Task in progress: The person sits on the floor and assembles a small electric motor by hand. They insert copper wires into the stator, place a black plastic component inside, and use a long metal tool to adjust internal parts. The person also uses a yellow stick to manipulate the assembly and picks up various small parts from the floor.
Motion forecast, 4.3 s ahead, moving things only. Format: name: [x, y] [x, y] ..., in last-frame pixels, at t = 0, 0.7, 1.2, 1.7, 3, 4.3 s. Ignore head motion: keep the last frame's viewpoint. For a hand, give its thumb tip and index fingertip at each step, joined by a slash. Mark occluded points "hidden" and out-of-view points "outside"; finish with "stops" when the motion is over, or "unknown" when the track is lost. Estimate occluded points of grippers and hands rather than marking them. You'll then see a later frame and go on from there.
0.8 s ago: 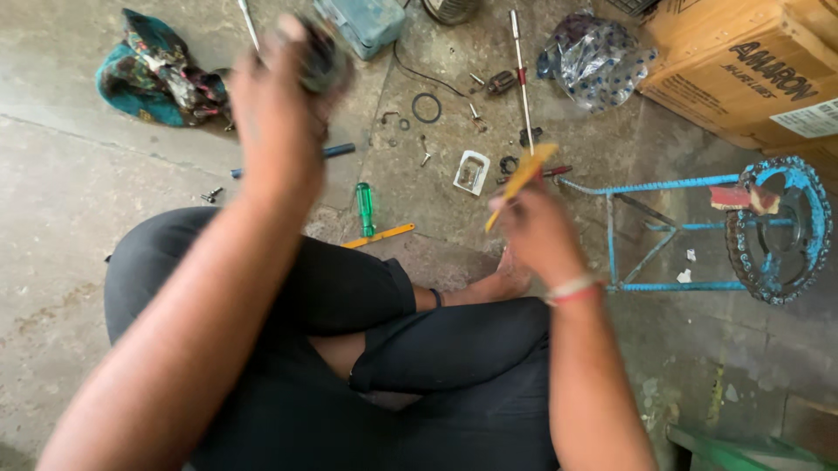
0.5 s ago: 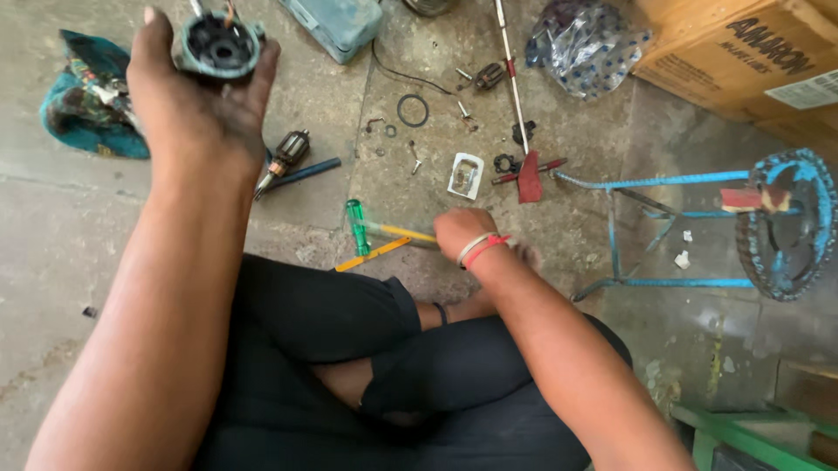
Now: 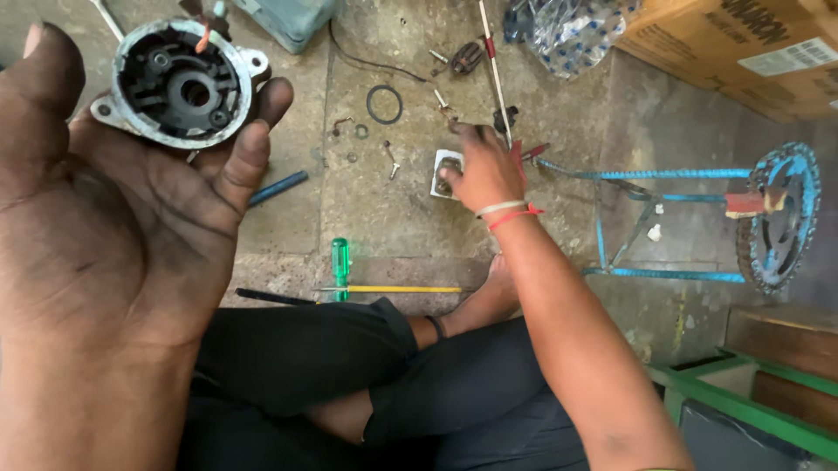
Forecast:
round metal motor end housing: [181, 82] [180, 90] [244, 96] [257, 98] [273, 90] [408, 245]
black plastic ring component: [492, 151] [495, 141] [478, 145] [459, 149] [458, 171] [496, 185]
small copper wire piece: [445, 177] [445, 177] [445, 177] [445, 177] hidden [438, 194]
left hand: [40, 80]/[171, 42] [127, 93]/[199, 65] [142, 55]/[217, 43] [166, 54]/[224, 28] [199, 31]/[268, 38] [434, 218]/[441, 211]
right hand: [445, 175]/[454, 141] [493, 140]/[498, 134] [472, 121]/[477, 119] [448, 168]/[449, 157] [452, 184]/[460, 174] [457, 180]/[461, 174]

